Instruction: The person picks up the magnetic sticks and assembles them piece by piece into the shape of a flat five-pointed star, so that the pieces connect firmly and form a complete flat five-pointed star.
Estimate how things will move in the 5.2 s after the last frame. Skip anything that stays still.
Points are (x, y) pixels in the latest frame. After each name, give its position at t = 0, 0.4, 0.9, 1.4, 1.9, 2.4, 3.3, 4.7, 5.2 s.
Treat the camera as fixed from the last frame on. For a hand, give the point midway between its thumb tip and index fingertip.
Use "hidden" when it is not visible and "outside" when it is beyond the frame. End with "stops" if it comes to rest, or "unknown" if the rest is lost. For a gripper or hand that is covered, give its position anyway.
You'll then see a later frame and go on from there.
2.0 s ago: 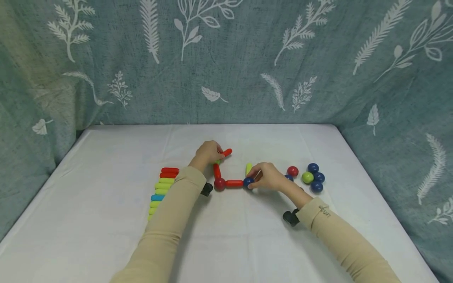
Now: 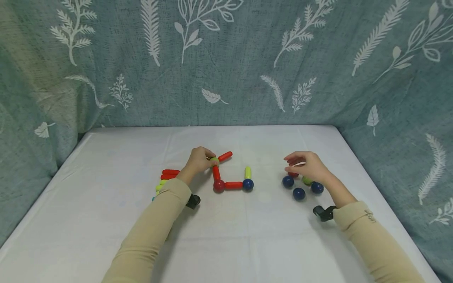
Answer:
red magnetic stick: (225, 156) (225, 156) (225, 156) (225, 156) (226, 158) (227, 161) (226, 161) (218, 166) (213, 172)
green magnetic ball: (214, 161) (215, 162) (215, 162) (215, 162) (215, 163) (216, 166) (216, 166) (209, 173) (208, 183)
red magnetic stick: (216, 173) (216, 173) (216, 173) (216, 173) (217, 175) (217, 178) (216, 177) (216, 184) (220, 191)
red magnetic ball: (219, 186) (219, 186) (219, 186) (219, 186) (219, 188) (219, 191) (219, 191) (225, 195) (232, 198)
lime green magnetic stick: (248, 172) (248, 172) (248, 172) (248, 172) (248, 174) (249, 178) (249, 182) (246, 173) (243, 168)
red magnetic ball: (292, 173) (292, 173) (293, 172) (275, 159) (246, 156) (237, 157) (237, 157) (227, 159) (218, 163)
left hand: (209, 159) (209, 159) (208, 159) (209, 159) (210, 162) (209, 164) (209, 164) (204, 172) (201, 182)
right hand: (274, 163) (281, 165) (279, 168) (263, 156) (236, 152) (227, 154) (235, 173) (240, 183) (241, 176)

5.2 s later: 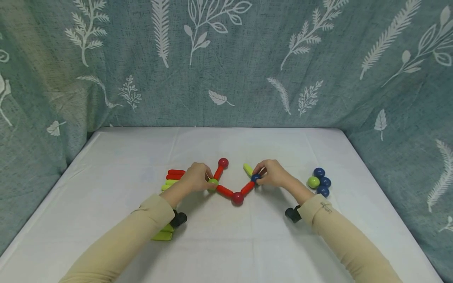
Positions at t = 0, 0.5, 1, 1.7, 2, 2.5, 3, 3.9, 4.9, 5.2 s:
green magnetic ball: (213, 184) (216, 193) stops
red magnetic stick: (224, 192) (230, 197) stops
red magnetic ball: (237, 199) (245, 200) stops
red magnetic stick: (176, 172) (176, 172) (176, 172) (178, 172) (178, 170) (199, 161) (222, 159) (228, 163) stops
left hand: (207, 182) (209, 190) (199, 180) (166, 170) (167, 168) (187, 160) (209, 160) (216, 167) stops
right hand: (246, 178) (246, 174) (246, 174) (245, 173) (245, 173) (246, 173) (246, 173) (246, 174) (276, 158) (296, 159)

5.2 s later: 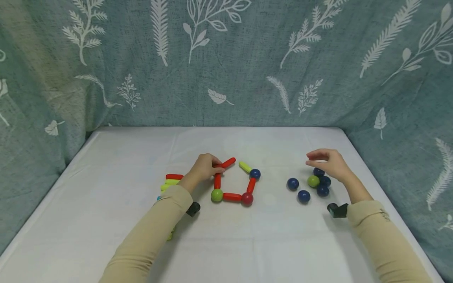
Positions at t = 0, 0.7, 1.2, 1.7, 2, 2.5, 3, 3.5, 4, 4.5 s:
blue magnetic ball: (319, 172) (318, 171) (317, 168) (293, 155) (268, 153) (245, 156) (238, 156) stops
right hand: (296, 158) (306, 167) (304, 165) (281, 153) (258, 152) (235, 154) (229, 154) (238, 165) (244, 172) (244, 172)

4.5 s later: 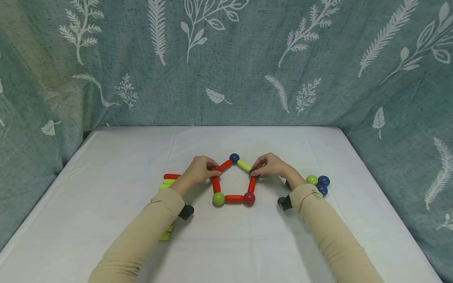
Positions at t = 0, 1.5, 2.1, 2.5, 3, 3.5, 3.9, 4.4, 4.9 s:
red magnetic stick: (216, 185) (219, 197) (220, 201) stops
green magnetic ball: (219, 200) (229, 208) (233, 210) stops
red magnetic stick: (234, 199) (243, 202) stops
red magnetic ball: (249, 199) (256, 196) (256, 192) (257, 193) (256, 193) (255, 192) (256, 192) (256, 191) hidden
blue magnetic ball: (254, 172) (248, 169) stops
lime green magnetic stick: (244, 166) (236, 168) (232, 168) stops
red magnetic ball: (215, 171) (209, 187) (208, 192) stops
red magnetic stick: (225, 165) (216, 176) (214, 180) stops
blue magnetic ball: (234, 158) (223, 165) (218, 168) stops
red magnetic stick: (172, 177) (172, 177) (172, 177) (172, 177) (172, 177) (172, 177) (173, 177) (177, 168) (208, 155)
left hand: (212, 170) (204, 184) (202, 189) (202, 189) (201, 188) (167, 170) (163, 174) (166, 167) (195, 155)
right hand: (243, 171) (239, 166) (236, 165) (241, 168) (245, 185) (245, 188) stops

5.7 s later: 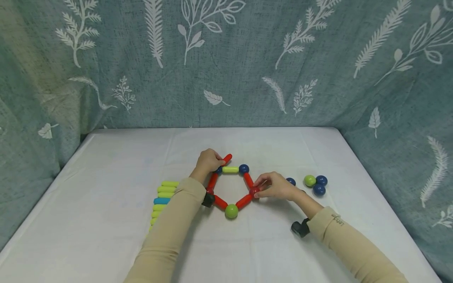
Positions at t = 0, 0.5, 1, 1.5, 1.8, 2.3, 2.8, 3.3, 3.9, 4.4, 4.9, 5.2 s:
red magnetic stick: (220, 203) (220, 203) (220, 203) (233, 204) (242, 201) (247, 197) stops
green magnetic ball: (231, 211) (231, 211) (234, 212) (248, 204) (256, 196) (259, 189) stops
red magnetic stick: (244, 202) (244, 202) (246, 201) (252, 190) (254, 182) (254, 177) stops
red magnetic ball: hidden (254, 192) (254, 191) (254, 178) (252, 170) (248, 166) stops
red magnetic stick: (248, 181) (248, 181) (248, 180) (244, 172) (240, 168) (236, 167) stops
blue magnetic ball: (243, 169) (243, 169) (242, 169) (232, 164) (226, 165) (222, 166) stops
lime green magnetic stick: (231, 170) (231, 170) (230, 170) (221, 171) (218, 174) stops
red magnetic ball: (209, 192) (209, 192) (208, 196) (218, 203) (228, 206) (235, 205) stops
red magnetic stick: (212, 181) (212, 181) (212, 182) (213, 189) (218, 195) (223, 197) stops
blue magnetic ball: (219, 170) (219, 170) (216, 171) (210, 176) (210, 183) (212, 189) stops
red magnetic stick: (226, 160) (227, 159) (224, 161) (212, 165) (207, 171) (205, 176) stops
lime green magnetic stick: (170, 185) (170, 185) (170, 185) (170, 185) (170, 185) (170, 185) (170, 185) (173, 184) (175, 171) (202, 161) (210, 165) (210, 165)
left hand: (215, 162) (215, 162) (208, 166) (201, 175) (201, 182) (203, 188) (174, 178) (161, 181) (164, 169) (190, 159) (197, 162) (197, 163)

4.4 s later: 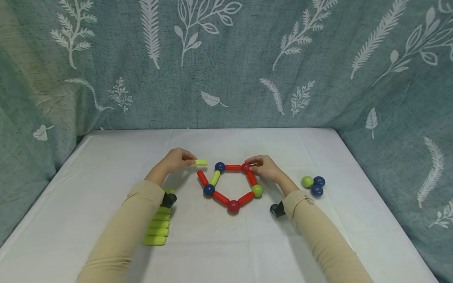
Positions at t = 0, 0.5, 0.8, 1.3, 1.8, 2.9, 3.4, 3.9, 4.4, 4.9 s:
red magnetic stick: (246, 199) (246, 199) (246, 199) (246, 199) (246, 199) (232, 207) (222, 204) stops
green magnetic ball: (257, 190) (257, 190) (257, 190) (257, 190) (257, 190) (247, 207) (235, 212) stops
red magnetic stick: (251, 178) (251, 178) (251, 178) (251, 178) (251, 178) (252, 193) (247, 201) stops
red magnetic ball: (246, 167) (245, 166) (245, 167) (245, 167) (245, 167) (254, 180) (256, 191) (255, 195) stops
red magnetic stick: (233, 167) (233, 167) (233, 167) (233, 167) (233, 167) (244, 174) (250, 181) stops
blue magnetic ball: (219, 167) (219, 167) (219, 167) (219, 167) (219, 167) (233, 166) (244, 169) stops
lime green magnetic stick: (215, 178) (215, 178) (215, 178) (215, 178) (215, 178) (222, 173) (232, 170) stops
red magnetic ball: (233, 207) (233, 207) (233, 207) (233, 207) (233, 207) (217, 205) (210, 195) stops
red magnetic stick: (221, 198) (221, 198) (221, 198) (221, 198) (221, 198) (213, 191) (214, 181) stops
blue magnetic ball: (209, 190) (209, 190) (209, 190) (209, 190) (209, 190) (210, 178) (218, 170) stops
red magnetic stick: (202, 178) (202, 178) (202, 178) (202, 178) (202, 178) (213, 166) (226, 160) stops
lime green magnetic stick: (200, 163) (207, 166) (207, 167) (207, 167) (207, 167) (223, 160) (239, 159) stops
left hand: (187, 160) (195, 163) (195, 164) (190, 166) (197, 188) (203, 177) (211, 168) stops
right hand: (239, 165) (238, 165) (238, 165) (238, 165) (238, 165) (246, 178) (248, 189) (247, 193) (254, 184) (293, 166)

